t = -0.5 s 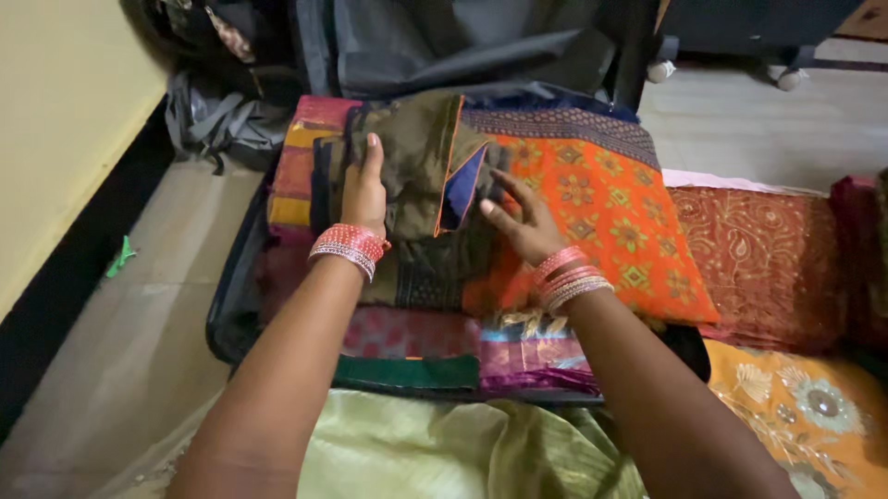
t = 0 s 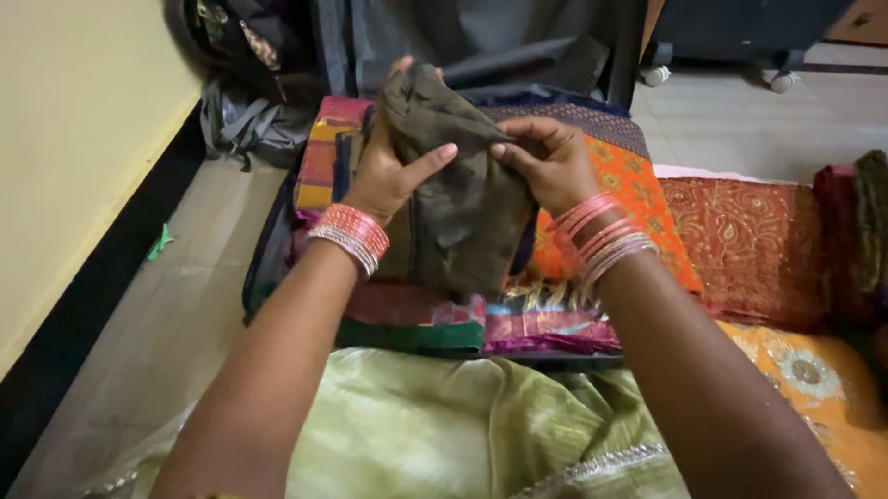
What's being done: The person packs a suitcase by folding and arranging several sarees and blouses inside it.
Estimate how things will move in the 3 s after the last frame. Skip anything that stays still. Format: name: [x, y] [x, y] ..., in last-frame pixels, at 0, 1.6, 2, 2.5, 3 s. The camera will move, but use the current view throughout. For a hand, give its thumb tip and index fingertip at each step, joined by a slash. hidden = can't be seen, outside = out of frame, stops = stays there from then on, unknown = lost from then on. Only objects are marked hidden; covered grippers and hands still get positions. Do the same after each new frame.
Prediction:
olive-brown blouse with orange trim: [461, 187] [536, 237] [558, 202] [517, 245] [617, 62]
left hand: [453, 145]/[410, 66] [515, 174]/[456, 159] [498, 141]/[483, 141] [490, 117]/[474, 110] [483, 68]/[494, 52]
right hand: [498, 150]/[500, 135] [651, 190]/[635, 199] [679, 157]/[671, 159] [597, 268]/[594, 245] [727, 71]/[735, 75]

